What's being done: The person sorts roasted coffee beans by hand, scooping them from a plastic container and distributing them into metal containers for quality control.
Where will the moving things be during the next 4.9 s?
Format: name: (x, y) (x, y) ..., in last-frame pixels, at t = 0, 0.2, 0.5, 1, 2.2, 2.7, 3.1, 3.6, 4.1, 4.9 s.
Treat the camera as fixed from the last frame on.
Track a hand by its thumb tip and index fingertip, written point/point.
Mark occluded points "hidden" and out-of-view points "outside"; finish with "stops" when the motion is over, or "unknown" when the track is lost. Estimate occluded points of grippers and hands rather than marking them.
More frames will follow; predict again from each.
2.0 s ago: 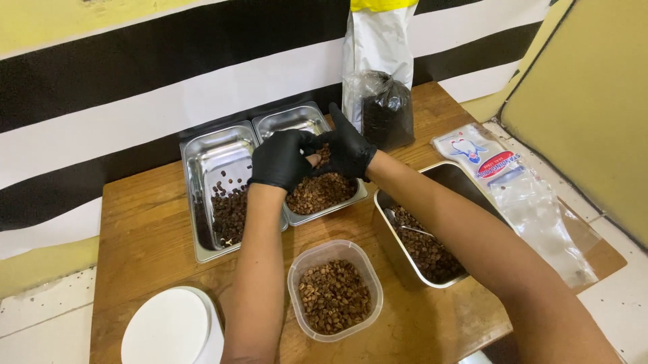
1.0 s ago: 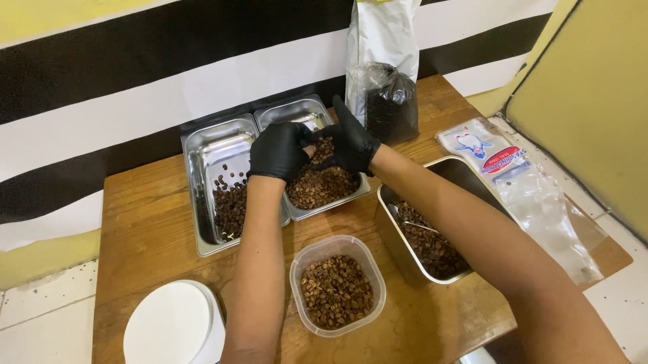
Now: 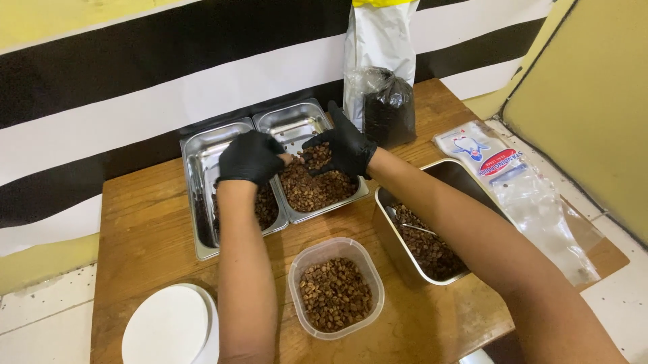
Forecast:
left hand: (284, 164)/(286, 155) (261, 179)/(258, 173) (274, 179)/(266, 166) (318, 162)/(320, 149) (242, 182)/(241, 174) (283, 172)/(283, 160) (306, 156)/(305, 151) (314, 147)/(308, 142) (317, 155)/(311, 145) (280, 166)/(280, 157)

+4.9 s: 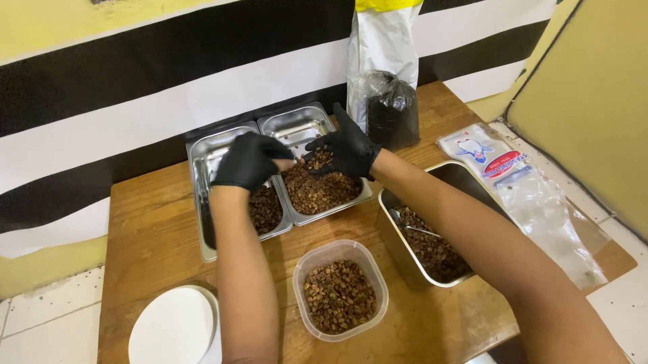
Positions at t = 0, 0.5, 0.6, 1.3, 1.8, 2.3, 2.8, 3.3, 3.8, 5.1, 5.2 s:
left hand: (284, 168)/(284, 160) (308, 162)/(310, 153) (307, 163)/(309, 154) (267, 176)/(271, 169) (316, 167)/(318, 159) (303, 163)/(303, 151) (314, 161)/(312, 151) (317, 166)/(316, 156) (311, 169)/(312, 160) (312, 167)/(315, 157) (315, 165)/(316, 156)
right hand: (338, 98)/(306, 144) (328, 112)/(311, 150) (337, 100)/(309, 141) (335, 96)/(301, 146) (329, 101)/(308, 148) (330, 97)/(304, 145) (326, 96)/(305, 144) (315, 115)/(303, 156) (331, 99)/(306, 143) (326, 100)/(304, 149) (323, 101)/(304, 152)

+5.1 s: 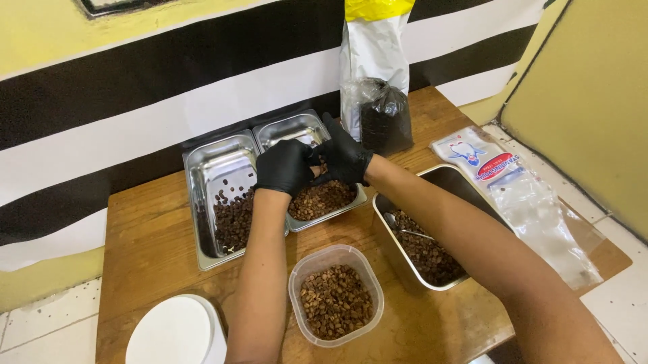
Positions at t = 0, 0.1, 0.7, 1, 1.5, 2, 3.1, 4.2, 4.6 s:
left hand: (309, 173)/(312, 163) (312, 171)/(313, 162) (310, 169)/(311, 163) (311, 170)/(312, 162) (241, 189)/(249, 182) (306, 171)/(306, 165) (310, 164)/(313, 156) (305, 156)/(304, 151) (315, 100)/(312, 101)
right hand: (321, 107)/(300, 155) (318, 108)/(301, 158) (325, 112)/(313, 149) (314, 119)/(308, 160) (322, 102)/(296, 156) (327, 107)/(302, 153) (326, 107)/(303, 149) (304, 127)/(311, 156) (315, 164)/(334, 174)

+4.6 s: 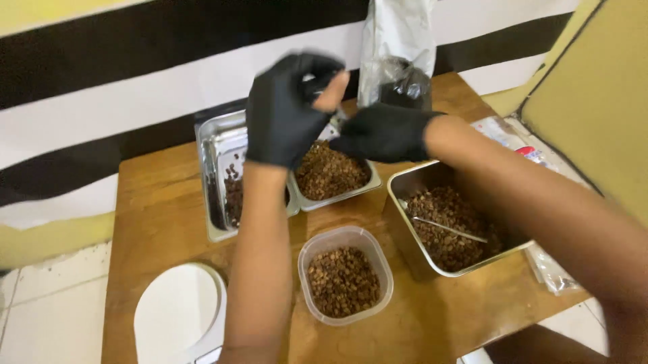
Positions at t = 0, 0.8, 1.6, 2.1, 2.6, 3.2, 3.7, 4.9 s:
clear plastic tub of coffee beans: (345, 276) (349, 287) (350, 295) (351, 295) (352, 299) (351, 298) (344, 299) (338, 295)
handful of roasted coffee beans: hidden hidden hidden hidden hidden (342, 295) (339, 292) (338, 277)
left hand: (340, 77)/(336, 77) (352, 345)/(308, 252) (344, 349)/(311, 261) (347, 349)/(312, 259) (348, 351)/(317, 263) (359, 354)/(315, 257) (354, 350)/(319, 259) (300, 287)/(296, 249)
right hand: (332, 145)/(350, 158) (343, 329)/(317, 294) (325, 315)/(312, 297) (315, 294)/(313, 298) (319, 290)/(326, 278) (326, 273)/(319, 278) (313, 284)/(327, 280) (331, 244)/(322, 266)

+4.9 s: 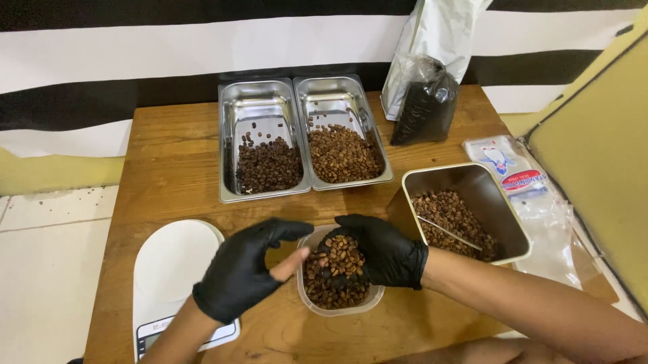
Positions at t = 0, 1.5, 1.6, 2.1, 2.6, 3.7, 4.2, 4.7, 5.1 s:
handful of roasted coffee beans: (340, 257) (360, 133) stops
left hand: (311, 258)/(310, 222) (337, 217)/(341, 218) (341, 224)/(360, 223) (344, 232)/(338, 234) (332, 213)/(338, 211) (376, 200)/(377, 202) (347, 122)/(351, 117) (347, 115)/(348, 111) (349, 125)/(352, 112)
right hand: (340, 224)/(326, 243) (373, 97)/(349, 119) (373, 97)/(349, 119) (372, 96)/(348, 120) (376, 97)/(350, 119) (379, 93)/(352, 116) (380, 88)/(348, 113) (375, 89)/(345, 117) (373, 89)/(345, 116)

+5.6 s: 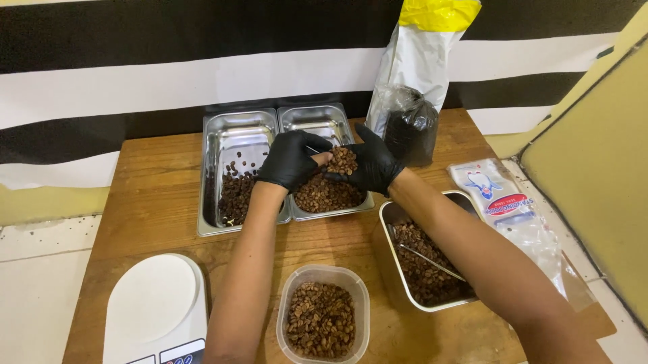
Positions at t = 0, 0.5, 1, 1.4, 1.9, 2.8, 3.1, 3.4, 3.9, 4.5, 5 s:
left hand: (328, 152)/(328, 142) (300, 160)/(295, 154) (330, 167)/(336, 160) (336, 168)/(335, 158) (317, 159)/(315, 151) (287, 158)/(285, 151) (312, 168)/(313, 157) (333, 176)/(331, 172) (274, 171)/(281, 162) (340, 170)/(334, 170) (263, 183)/(270, 174)

